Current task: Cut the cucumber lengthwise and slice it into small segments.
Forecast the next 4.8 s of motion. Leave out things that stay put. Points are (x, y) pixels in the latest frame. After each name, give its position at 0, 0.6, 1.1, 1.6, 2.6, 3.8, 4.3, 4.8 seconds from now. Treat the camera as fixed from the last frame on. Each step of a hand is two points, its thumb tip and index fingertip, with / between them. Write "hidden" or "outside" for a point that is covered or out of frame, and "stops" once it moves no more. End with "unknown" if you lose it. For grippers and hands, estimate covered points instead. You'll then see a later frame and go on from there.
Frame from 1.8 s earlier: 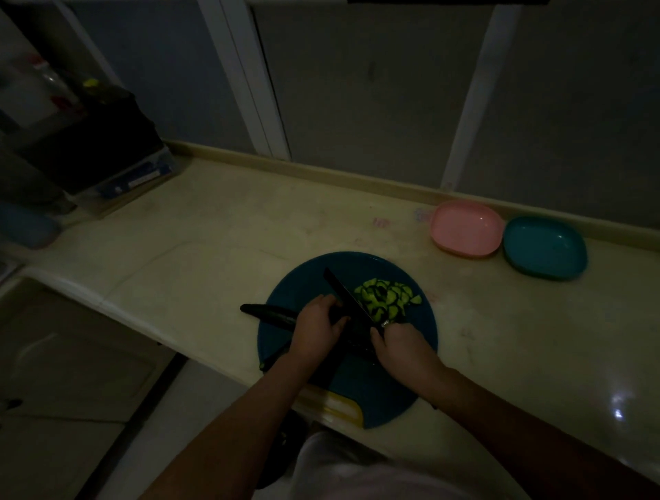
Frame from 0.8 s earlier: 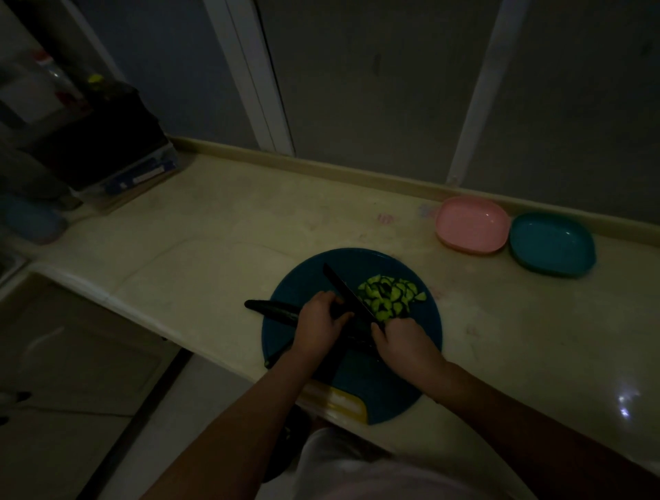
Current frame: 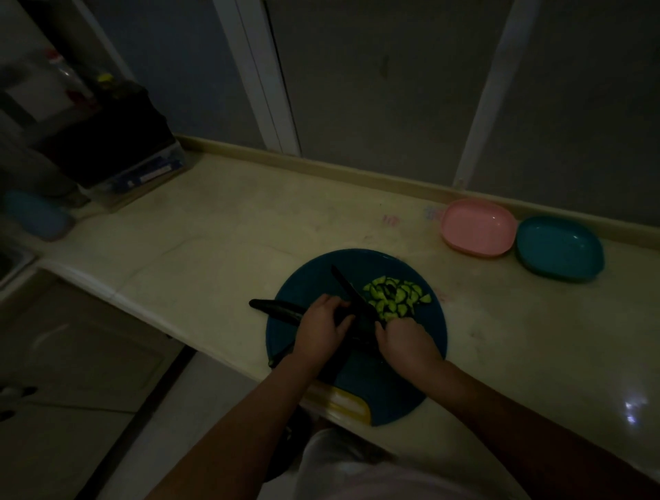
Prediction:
black kitchen knife: (356, 294) (352, 298) (349, 301) (352, 299) (350, 297) (337, 294) (364, 285) (373, 311)
long whole dark cucumber: (350, 331) (350, 331) (350, 331) (350, 331) (350, 331) (350, 331) (352, 344) (353, 364)
left hand: (351, 314)/(344, 304) (351, 313)/(341, 308) (350, 313)/(342, 307) (349, 315)/(340, 308) (348, 316)/(339, 310) (347, 317)/(337, 309) (350, 338)/(342, 326) (354, 320)/(342, 311)
right hand: (377, 321)/(389, 349) (376, 328)/(391, 354) (372, 328)/(382, 352) (375, 329)/(390, 356) (371, 326)/(382, 350) (361, 317)/(372, 340) (384, 304)/(397, 330) (399, 328)/(418, 349)

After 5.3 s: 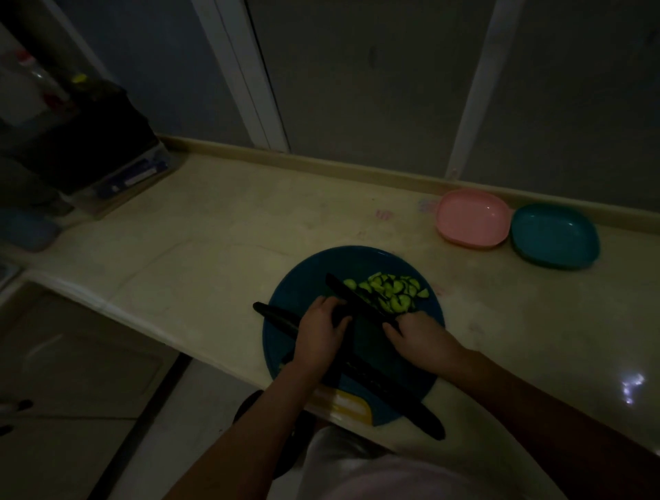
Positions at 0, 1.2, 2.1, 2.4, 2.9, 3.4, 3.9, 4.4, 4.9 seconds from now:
black kitchen knife: (361, 301) (359, 300) (351, 304) (359, 302) (356, 305) (355, 301) (355, 307) stops
left hand: (349, 314)/(343, 302) (348, 316)/(340, 308) (348, 315)/(340, 309) (347, 316)/(340, 306) (346, 317)/(338, 311) stops
right hand: (383, 323)/(403, 346) (383, 324)/(402, 348) (374, 325)/(392, 350) (383, 327)/(400, 351) (381, 331)/(391, 349) (377, 328)/(393, 352) (379, 335)/(395, 359) (373, 330)/(386, 356) (377, 336)/(394, 360)

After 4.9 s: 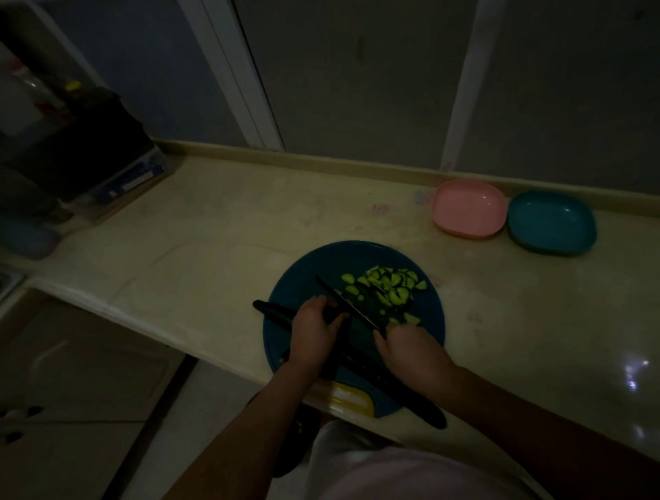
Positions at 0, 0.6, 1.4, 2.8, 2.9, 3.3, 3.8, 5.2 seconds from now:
black kitchen knife: (350, 304) (347, 308) (366, 284) (355, 300) (353, 302) (352, 303) (344, 303) (347, 305)
left hand: (344, 312)/(334, 310) (343, 313)/(334, 309) (347, 316)/(329, 286) (339, 320)/(334, 304) (339, 323)/(334, 303) (338, 321)/(334, 306) stops
right hand: (376, 328)/(393, 351) (371, 330)/(378, 350) (390, 312)/(408, 338) (380, 327)/(398, 350) (378, 328)/(395, 351) (379, 331)/(395, 354) (370, 326)/(387, 351) (372, 330)/(390, 353)

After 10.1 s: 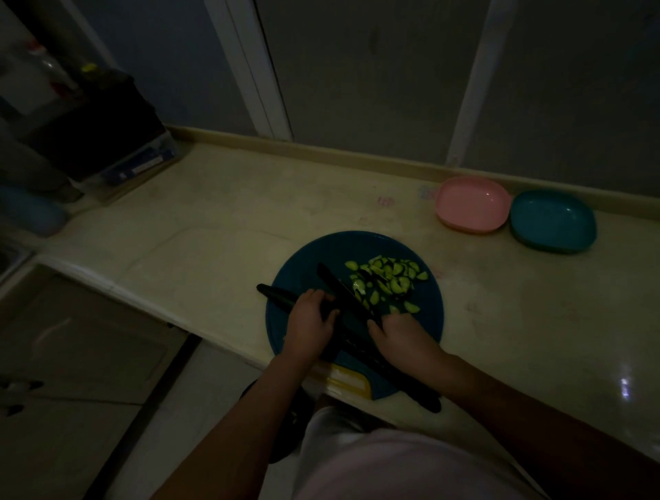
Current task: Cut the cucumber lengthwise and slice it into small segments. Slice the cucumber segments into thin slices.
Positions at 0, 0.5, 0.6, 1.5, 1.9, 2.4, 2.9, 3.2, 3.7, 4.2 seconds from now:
black kitchen knife: (344, 293) (338, 291) (336, 290) (341, 293) (341, 291) (361, 281) (355, 285) (358, 274) (357, 268) (375, 247)
short split cucumber section: (328, 307) (328, 306) (328, 306) (327, 307) (330, 308) (335, 286) (336, 295) (336, 285) (329, 275) hidden
left hand: (335, 307)/(330, 299) (334, 308)/(328, 302) (334, 308)/(329, 302) (335, 308)/(328, 301) (336, 310)/(331, 298) (338, 293)/(338, 281) (340, 298)/(337, 287) (340, 291)/(341, 279) (332, 282)/(331, 251) (386, 313)/(392, 239)
right hand: (369, 320)/(386, 345) (360, 317)/(375, 343) (357, 316)/(372, 342) (365, 320)/(382, 346) (366, 316)/(383, 341) (380, 309)/(394, 334) (376, 313)/(389, 339) (378, 303)/(392, 329) (381, 294)/(401, 322) (399, 295)/(415, 284)

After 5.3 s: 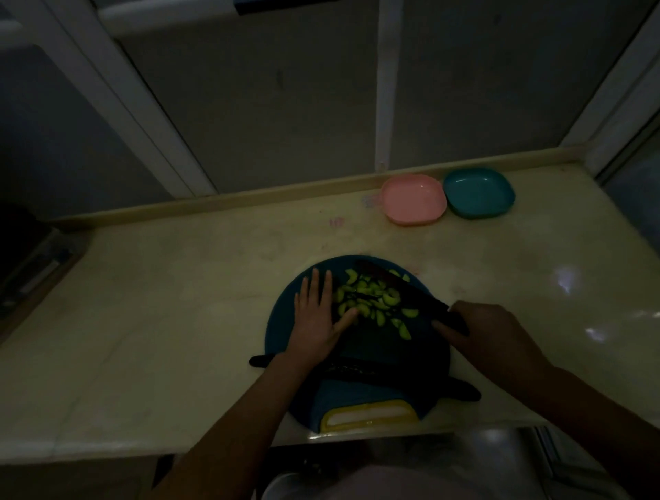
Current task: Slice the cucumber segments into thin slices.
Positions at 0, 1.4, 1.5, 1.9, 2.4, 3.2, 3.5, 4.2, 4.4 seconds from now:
black kitchen knife: (400, 289) (348, 302) (337, 307) (329, 309) (326, 312) (327, 305) (320, 307) (321, 305) (326, 304)
left hand: (362, 308)/(329, 269) (316, 323)/(311, 306) (315, 322)/(311, 307) (314, 324)/(312, 313) stops
right hand: (432, 317)/(450, 324) (376, 327)/(388, 345) (365, 330)/(378, 346) (353, 331)/(365, 334) (350, 334)/(363, 339) (348, 327)/(361, 329) (344, 331)/(358, 333) (343, 326)/(357, 330) (347, 324)/(359, 330)

